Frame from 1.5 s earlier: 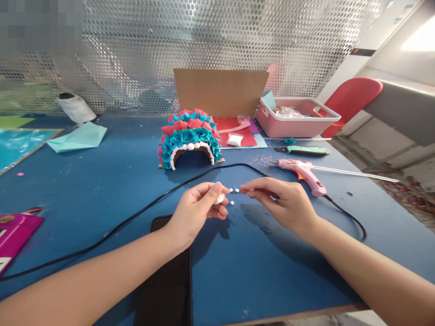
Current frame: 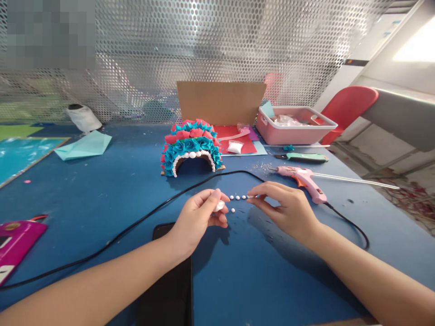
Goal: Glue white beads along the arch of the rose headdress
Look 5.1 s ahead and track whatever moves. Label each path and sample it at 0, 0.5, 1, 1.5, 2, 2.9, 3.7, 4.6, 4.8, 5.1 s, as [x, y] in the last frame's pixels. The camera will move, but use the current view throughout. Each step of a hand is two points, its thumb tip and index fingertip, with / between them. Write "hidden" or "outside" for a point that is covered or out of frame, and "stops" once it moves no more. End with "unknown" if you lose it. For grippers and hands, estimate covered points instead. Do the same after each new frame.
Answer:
small bunch of white beads: [220, 206] [219, 206] [219, 206] [219, 206] [219, 207] hidden hidden [234, 210] stops
small white bead: [233, 210] [233, 210] [233, 210] [233, 210] [233, 210] hidden [249, 197] stops
left hand: [221, 189]/[227, 202] [221, 188]/[227, 202] [221, 189]/[227, 202] [221, 189]/[227, 202] [222, 190]/[228, 202] [244, 219]/[238, 198] [242, 214]/[241, 210] [236, 204]/[238, 204] stops
right hand: [252, 197]/[249, 198] [250, 200]/[242, 200] [245, 206]/[243, 205] [242, 208]/[239, 208] [241, 211]/[235, 211] [245, 224]/[237, 218] [255, 199]/[252, 200] [253, 202]/[250, 206] [254, 201]/[247, 201] [250, 205]/[251, 204]

